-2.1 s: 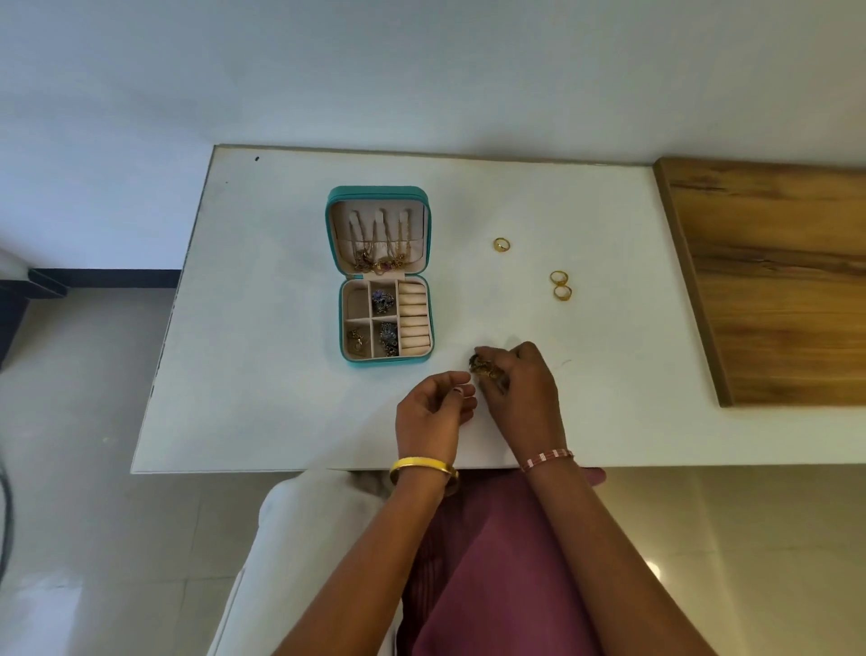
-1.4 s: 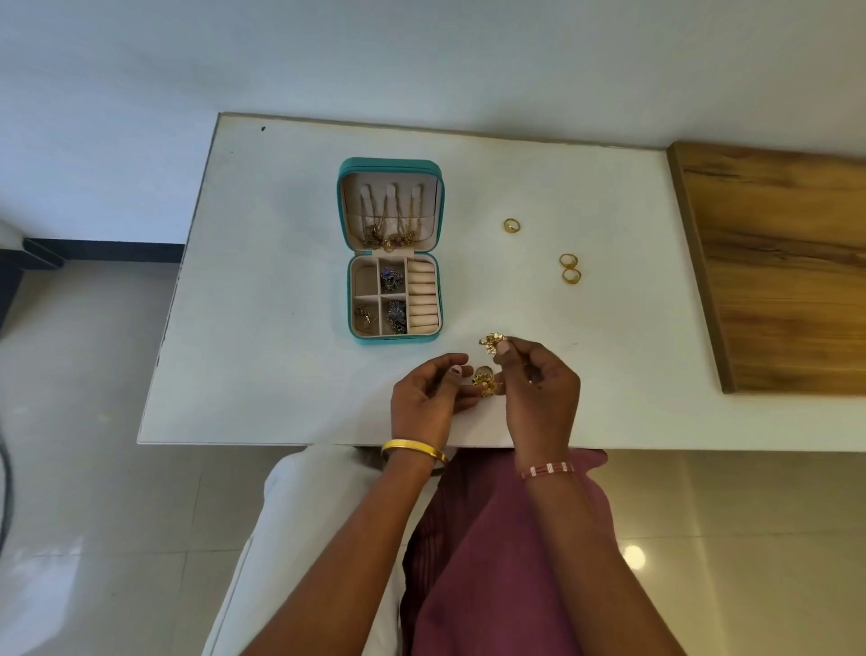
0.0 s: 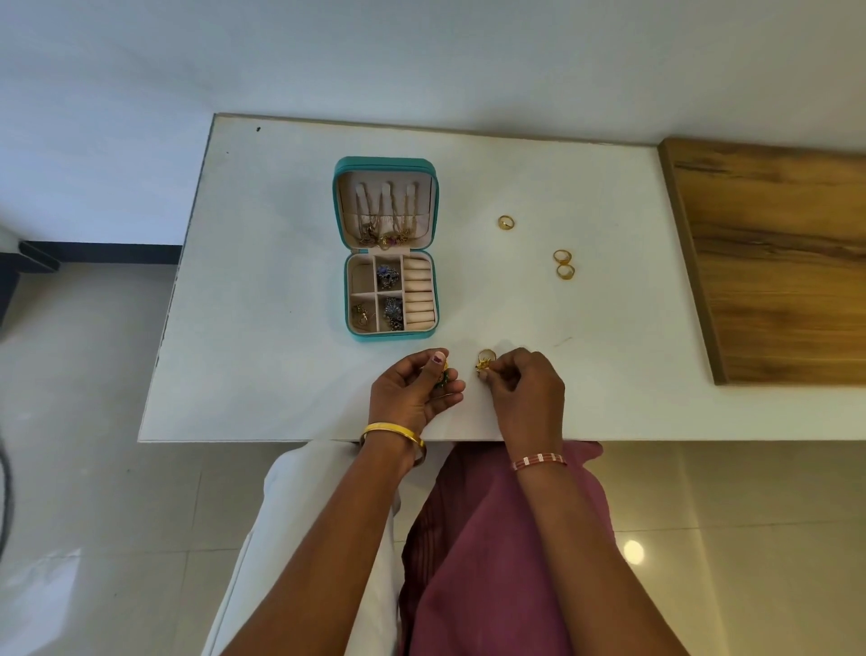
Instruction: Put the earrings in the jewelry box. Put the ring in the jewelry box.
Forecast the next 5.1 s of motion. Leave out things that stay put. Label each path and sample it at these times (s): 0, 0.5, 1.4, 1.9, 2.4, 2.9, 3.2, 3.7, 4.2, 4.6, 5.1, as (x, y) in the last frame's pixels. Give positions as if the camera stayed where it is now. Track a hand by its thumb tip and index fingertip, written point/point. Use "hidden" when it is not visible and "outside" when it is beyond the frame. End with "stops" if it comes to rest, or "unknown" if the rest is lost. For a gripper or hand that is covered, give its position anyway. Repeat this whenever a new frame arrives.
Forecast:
gold earring with dark beads: (445, 376) (445, 373) (441, 365) (433, 367) (369, 307) (337, 296) (334, 294) (353, 292) (363, 270) stops
gold earring with dark beads: (484, 367) (483, 363) (466, 356) (458, 365) (394, 299) (363, 279) (363, 278) hidden hidden hidden (361, 281)
left hand: (441, 358)/(449, 353) (439, 360)/(450, 350) (435, 360)/(437, 337) (427, 364)/(426, 335) (367, 305)/(361, 277) (328, 293)/(326, 274) (325, 290)/(321, 269) (347, 284)/(335, 257) (318, 300)/(322, 283) (323, 307)/(328, 290) (348, 346)/(358, 328)
right hand: (486, 369)/(495, 363) (497, 366)/(502, 348) (478, 357)/(478, 343) (466, 355)/(464, 361) (403, 288)/(403, 289) (359, 267)/(367, 276) (362, 258)/(363, 260) (349, 274)/(350, 264) (360, 252)/(352, 241) (358, 258)/(359, 253) (458, 291)/(456, 289)

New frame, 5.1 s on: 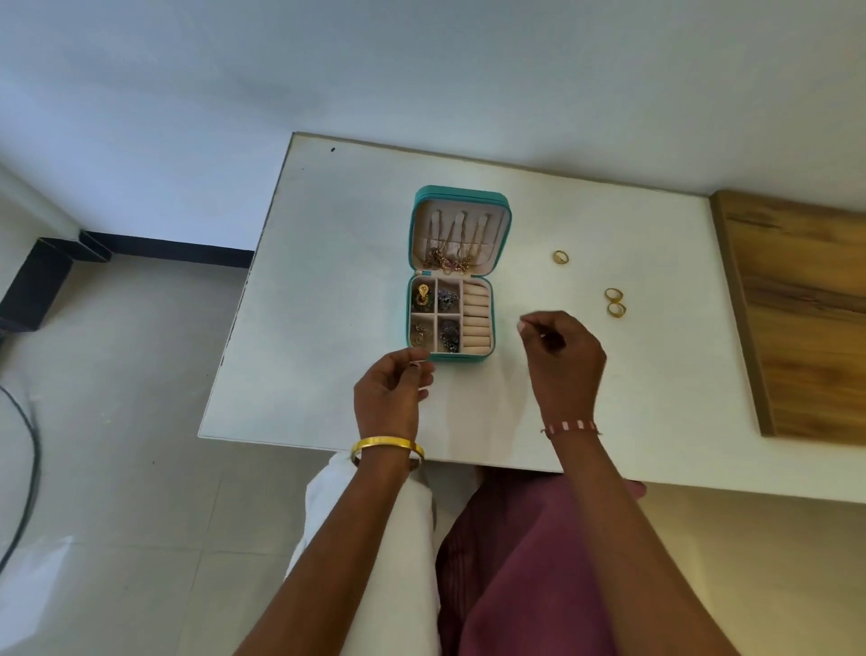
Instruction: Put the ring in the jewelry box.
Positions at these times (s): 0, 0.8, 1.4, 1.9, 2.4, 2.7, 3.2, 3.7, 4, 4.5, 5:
gold ring: hidden (529, 374) (490, 382) (491, 386) (568, 355) (561, 352) (543, 372) (459, 359) (451, 354) stops
gold ring: (616, 310) (616, 310) (616, 310) (616, 310) (616, 310) (615, 323) (572, 349) (500, 308) (476, 297) (474, 298) (479, 305)
left hand: (411, 365)/(423, 349) (478, 392)/(491, 383) (485, 394)/(487, 380) (477, 391)/(477, 370) (555, 363)/(555, 352) (553, 369)/(560, 354) (536, 381)/(539, 373) (454, 371)/(451, 358) (448, 365)/(447, 355) stops
right hand: (523, 323)/(521, 320) (532, 373)/(541, 354) (499, 388)/(498, 382) (494, 391)/(495, 379) (626, 321)/(626, 311) (622, 325)/(617, 321) (576, 350)/(581, 345) (505, 302)/(506, 305) (477, 289)/(479, 286) (477, 302)/(486, 309) (484, 304)/(487, 303)

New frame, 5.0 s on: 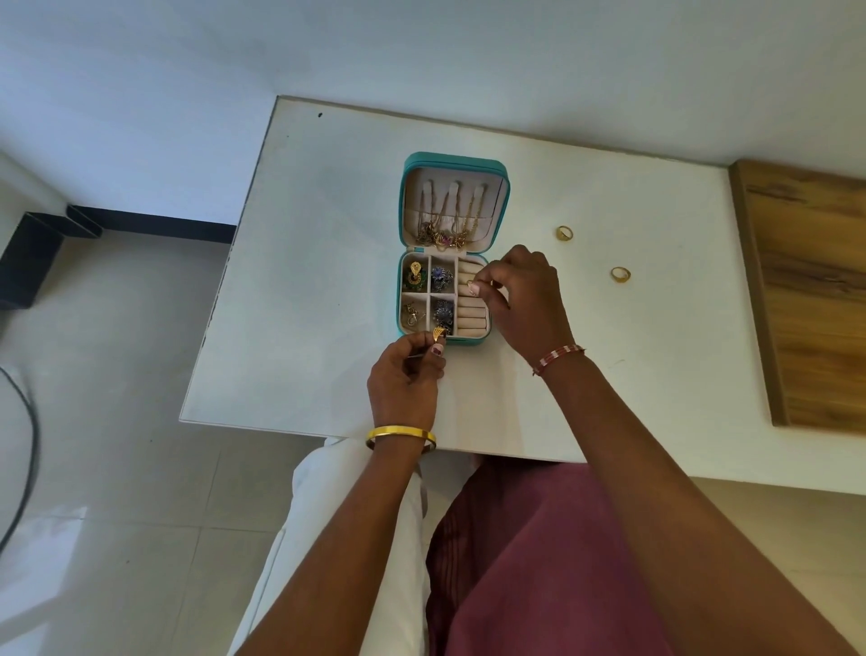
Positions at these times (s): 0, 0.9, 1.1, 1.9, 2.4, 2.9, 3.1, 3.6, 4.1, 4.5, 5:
gold ring: (438, 334) (439, 334) (438, 335) (458, 347) (467, 300) stops
gold ring: (620, 273) (620, 273) (620, 273) (620, 273) (620, 273) (620, 273) (620, 273) (620, 273) (578, 293) (524, 295) (510, 285)
left hand: (436, 347)/(435, 335) (437, 347)/(436, 335) (436, 347)/(435, 335) (443, 347)/(445, 330) (424, 339)/(428, 327) (427, 340)/(431, 328) (434, 342)/(438, 331) (555, 338)/(576, 334) (549, 322)/(560, 297) (510, 293)/(514, 279) (497, 289)/(496, 275)
right hand: (476, 281)/(479, 281) (462, 289)/(478, 279) (462, 288)/(480, 284) (466, 346)/(465, 336) (473, 302)/(476, 293) (479, 311)/(475, 297) (482, 312)/(473, 295) (635, 286)/(641, 268) (579, 299)/(576, 299) (542, 285)/(539, 287) (565, 243)/(560, 238)

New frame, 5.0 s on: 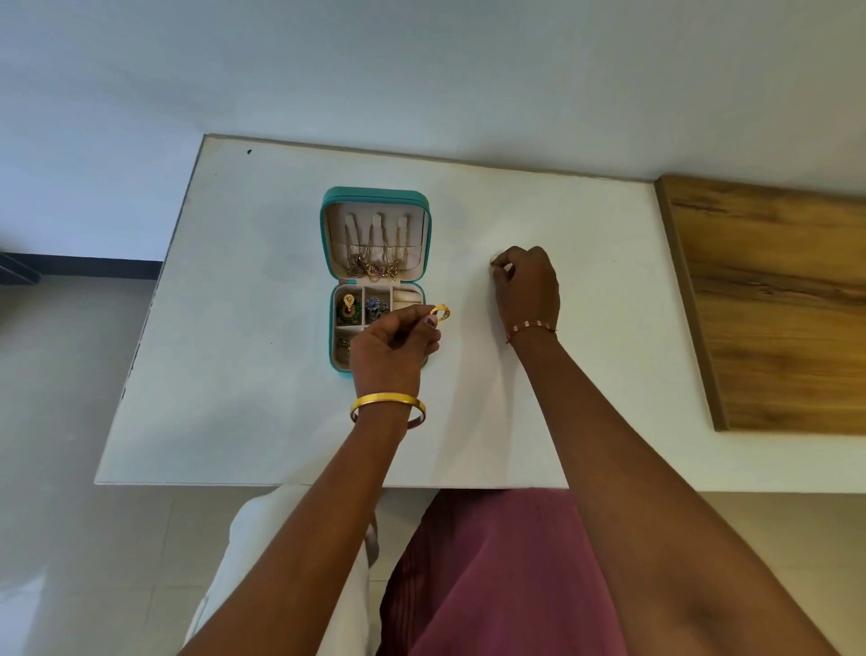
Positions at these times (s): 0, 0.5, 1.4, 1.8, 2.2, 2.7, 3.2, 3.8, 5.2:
teal jewelry box: (377, 300) (377, 300) (377, 300) (377, 300) (377, 300) (377, 300) (377, 300) (377, 300) (429, 320)
gold ring: (441, 312) (379, 382) (372, 377) (373, 378) (376, 381) (404, 349) (400, 355) (402, 357) (451, 374)
gold ring: (502, 266) (417, 343) (403, 339) (405, 345) (453, 362) stops
left hand: (428, 318)/(427, 303) (369, 387)/(360, 363) (365, 382)/(357, 362) (365, 382)/(357, 363) (370, 384)/(364, 363) (357, 373)/(360, 363) (356, 374)/(360, 367) (356, 374)/(360, 367) (374, 383)/(370, 361)
right hand: (501, 265)/(497, 260) (421, 340)/(418, 343) (402, 334)/(405, 333) (409, 341)/(415, 334) (383, 378)/(379, 366) (417, 342)/(415, 332) (422, 390)/(410, 365) (413, 379)/(408, 361) (467, 365)/(473, 354)

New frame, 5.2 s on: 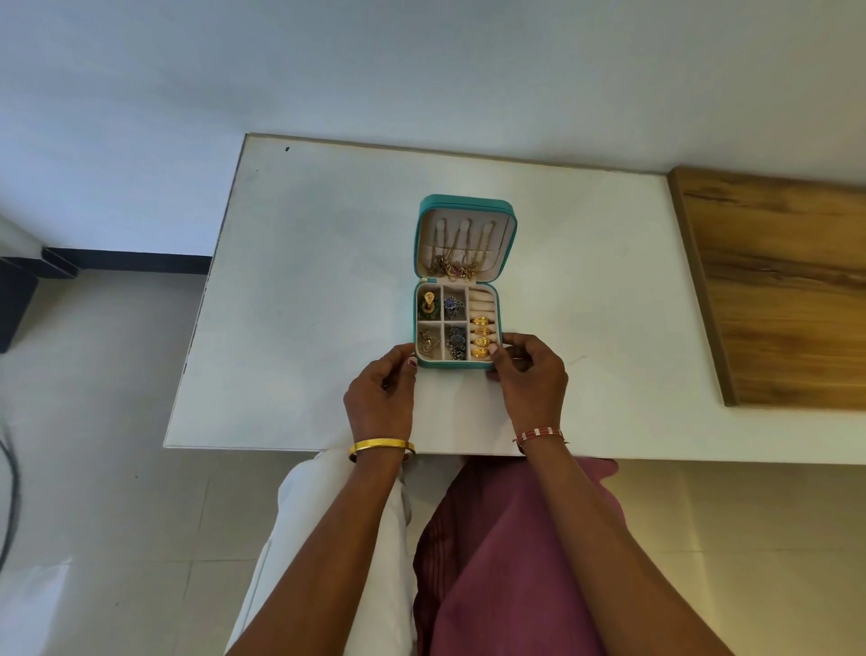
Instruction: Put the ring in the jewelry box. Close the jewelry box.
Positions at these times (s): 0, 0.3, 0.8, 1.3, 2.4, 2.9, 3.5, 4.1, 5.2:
teal jewelry box: (459, 303) (459, 304) (460, 302) (459, 301) (453, 323) stops
left hand: (411, 359)/(405, 341) (405, 356)/(407, 344) (407, 312)/(399, 296) (412, 317)/(408, 297) (399, 326)/(402, 302) (399, 327)/(406, 303) (394, 300)/(425, 277) (405, 291)/(415, 285) (387, 303)/(400, 290)
right hand: (494, 345)/(499, 335) (494, 343)/(498, 336) (508, 247)/(510, 230) (499, 229)/(489, 242) (501, 349)/(495, 306) (466, 335)/(491, 318) (469, 338)/(500, 306) (469, 339)/(480, 290) (468, 338)/(480, 291)

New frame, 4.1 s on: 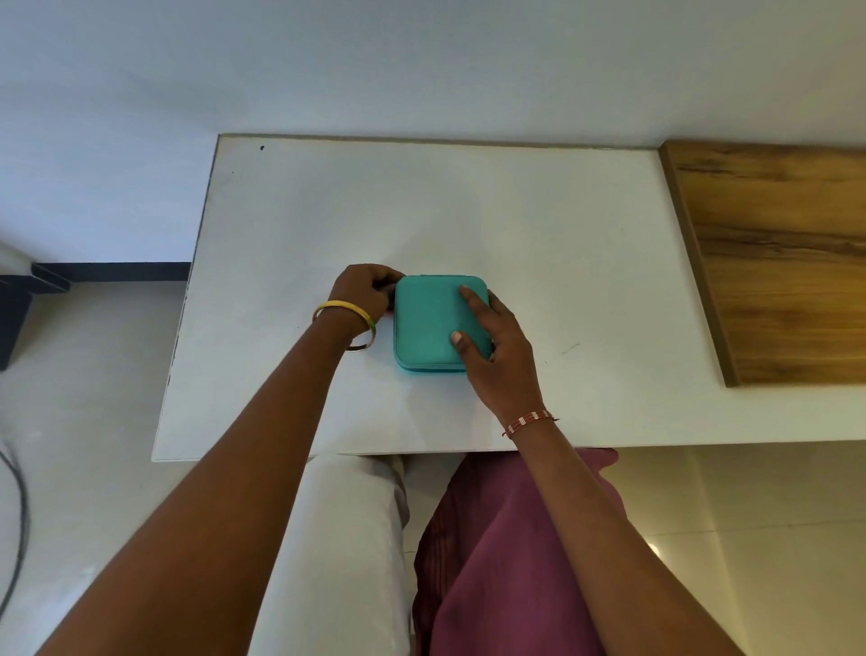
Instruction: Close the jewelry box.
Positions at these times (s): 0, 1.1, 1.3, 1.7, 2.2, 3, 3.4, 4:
left hand: (390, 288)/(400, 280) (371, 301)/(384, 287) (365, 336)/(382, 324) (407, 379)/(410, 367) (423, 394)/(421, 385) (406, 359)/(377, 336) (429, 362)/(387, 316) (426, 365)/(388, 315)
right hand: (456, 333)/(464, 283) (455, 332)/(465, 284) (456, 331)/(464, 284) (454, 330)/(465, 285) (449, 381)/(454, 398) (437, 394)/(443, 396) (486, 391)/(488, 394) (503, 316)/(504, 319)

